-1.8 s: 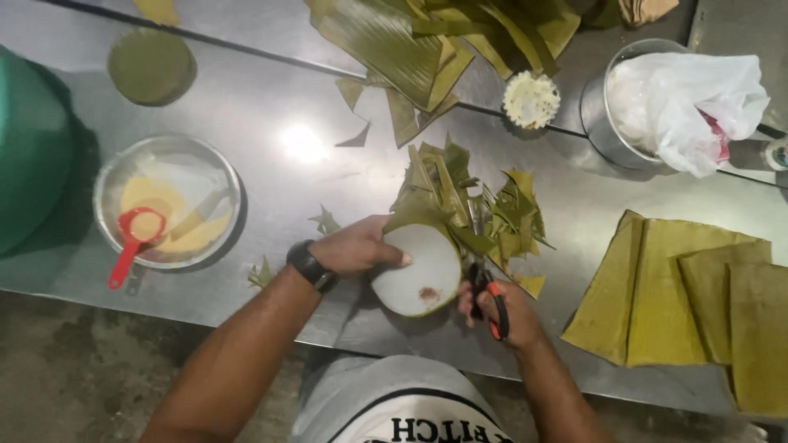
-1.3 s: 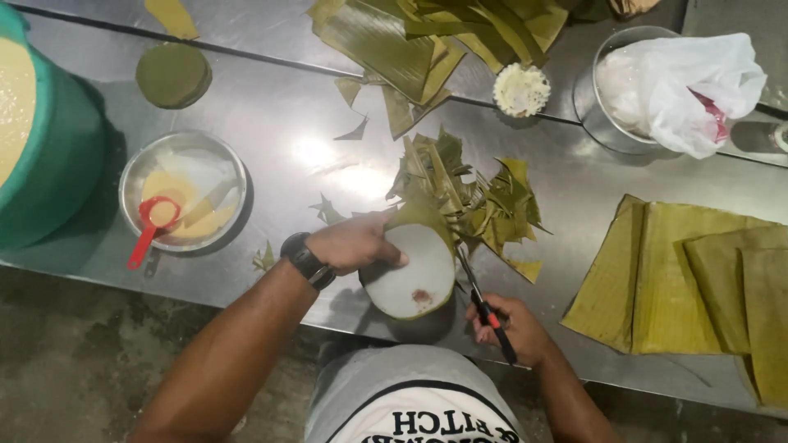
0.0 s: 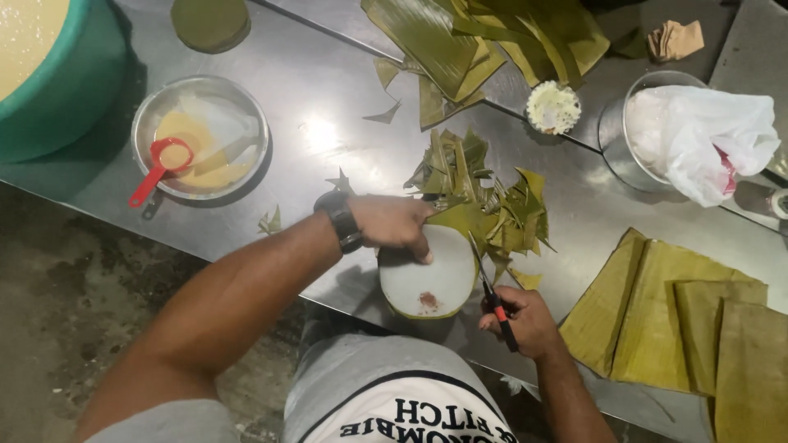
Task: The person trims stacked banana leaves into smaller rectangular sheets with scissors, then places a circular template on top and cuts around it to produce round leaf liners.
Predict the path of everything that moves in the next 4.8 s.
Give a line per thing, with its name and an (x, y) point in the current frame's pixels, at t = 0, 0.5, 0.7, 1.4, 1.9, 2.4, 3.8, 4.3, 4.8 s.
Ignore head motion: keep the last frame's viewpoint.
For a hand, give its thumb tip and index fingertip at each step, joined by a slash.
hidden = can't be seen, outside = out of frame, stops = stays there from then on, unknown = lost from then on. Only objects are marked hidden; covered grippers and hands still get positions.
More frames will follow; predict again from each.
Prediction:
red and black scissors: (489, 292) (488, 274) (484, 276) (493, 232) (497, 221) (488, 271) (482, 274) (461, 226) (443, 187)
white circular template: (427, 271) (423, 256) (426, 264) (428, 259) (430, 226) (423, 222) (429, 234) (417, 223) (387, 215)
round-cut banana leaf stack: (432, 263) (427, 250) (430, 259) (432, 256) (434, 226) (428, 223) (430, 236) (419, 218) (351, 210)
left hand: (429, 261)/(433, 251) (427, 246)/(434, 227) (426, 253)/(434, 235) (440, 250)/(443, 240) (424, 227)/(433, 204) (413, 219)/(426, 195) (422, 228)/(436, 212) (409, 235)/(425, 215) (310, 146)/(372, 178)
right hand: (478, 326)/(487, 314) (474, 308)/(485, 297) (469, 304)/(478, 285) (461, 256)/(469, 250) (462, 238)/(465, 234) (477, 298)/(470, 288) (470, 295)/(474, 296) (457, 257)/(464, 213) (416, 211)/(425, 202)

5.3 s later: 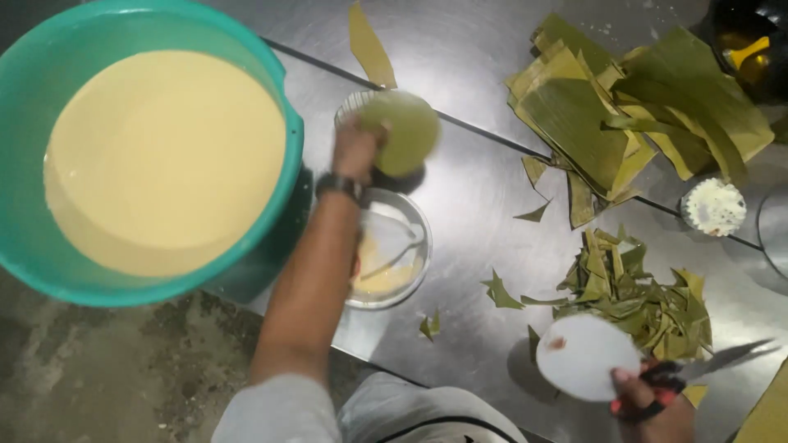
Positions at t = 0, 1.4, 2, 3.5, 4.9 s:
red and black scissors: (683, 373) (615, 361) (612, 376) outside hidden
white circular template: (587, 357) (535, 341) (537, 351) outside outside
round-cut banana leaf stack: (396, 132) (394, 83) (366, 106) (355, 124) (355, 124)
stack of rectangular green banana leaf sheets: (574, 121) (574, 121) (574, 121) (574, 121) (565, 98)
left hand: (386, 128)/(381, 115) (357, 91)/(358, 81) (345, 102)/(337, 88) (638, 353)/(634, 331) (600, 104)/(592, 101)
right hand: (622, 377)/(627, 375) (563, 354)/(568, 354) (564, 370)/(571, 369) outside outside

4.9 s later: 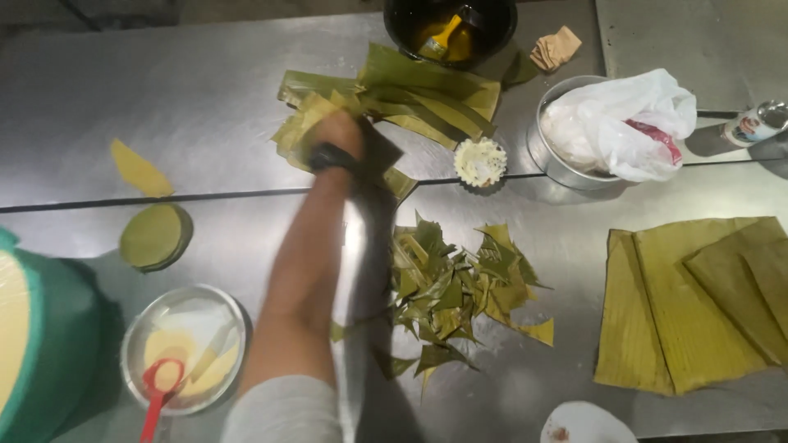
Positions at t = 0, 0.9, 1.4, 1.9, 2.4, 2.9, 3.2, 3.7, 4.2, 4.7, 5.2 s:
red and black scissors: hidden (604, 388) (584, 382) (597, 368) (581, 334) (419, 377) (411, 381) (407, 384) (402, 384) (405, 388) (475, 379)
white circular template: (587, 428) (546, 415) (538, 405) (536, 388) (521, 347) (415, 421) (406, 420) (404, 424) (403, 424) (405, 432) (391, 431)
stack of rectangular green banana leaf sheets: (326, 129) (407, 375) (418, 377) (405, 398) (414, 400) (413, 398) (408, 398) (410, 402) (408, 398) (406, 407) (394, 400)
left hand: (350, 121)/(347, 122) outside/(380, 442) (395, 439)/(382, 430) outside outside outside outside outside outside/(389, 441) outside outside
right hand: (614, 420)/(627, 416) (578, 414)/(582, 401) (562, 399)/(568, 393) (567, 388)/(574, 379) (548, 350)/(556, 348) (432, 398)/(429, 376) (428, 400)/(426, 377) (426, 401)/(426, 380) (423, 402)/(424, 380) (422, 405)/(419, 379) (463, 399)/(472, 390)

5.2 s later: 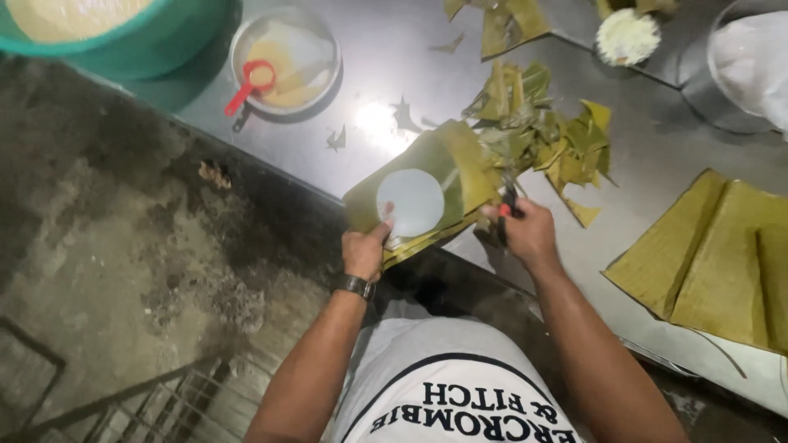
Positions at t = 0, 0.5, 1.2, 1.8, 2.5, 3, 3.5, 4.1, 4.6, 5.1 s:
red and black scissors: (507, 206) (521, 224) (553, 194) (593, 157) (565, 193) (550, 140) (510, 133) (466, 125) (523, 204) (558, 211)
white circular template: (410, 203) (399, 160) (557, 154) (494, 163) (484, 211) (468, 170) (425, 107) (402, 160) (424, 114) (419, 150)
stack of rectangular green banana leaf sheets: (421, 193) (416, 150) (631, 143) (511, 144) (490, 193) (484, 129) (433, 46) (418, 123) (441, 82) (433, 127)
left hand: (391, 222)/(389, 209) (376, 182)/(372, 166) (495, 159)/(500, 109) (384, 203)/(457, 166) (461, 202)/(471, 181) (440, 171)/(442, 143) (395, 121)/(404, 101) (378, 146)/(385, 125) (397, 103)/(407, 79) (401, 141)/(402, 115)
right hand: (487, 214)/(496, 217) (499, 234)/(500, 243) (569, 179)/(545, 129) (524, 163)/(544, 171) (523, 202)/(552, 209) (514, 103)/(532, 98) (438, 94)/(451, 81) (433, 149)/(445, 136) (517, 219)/(496, 218) (551, 247)/(572, 236)

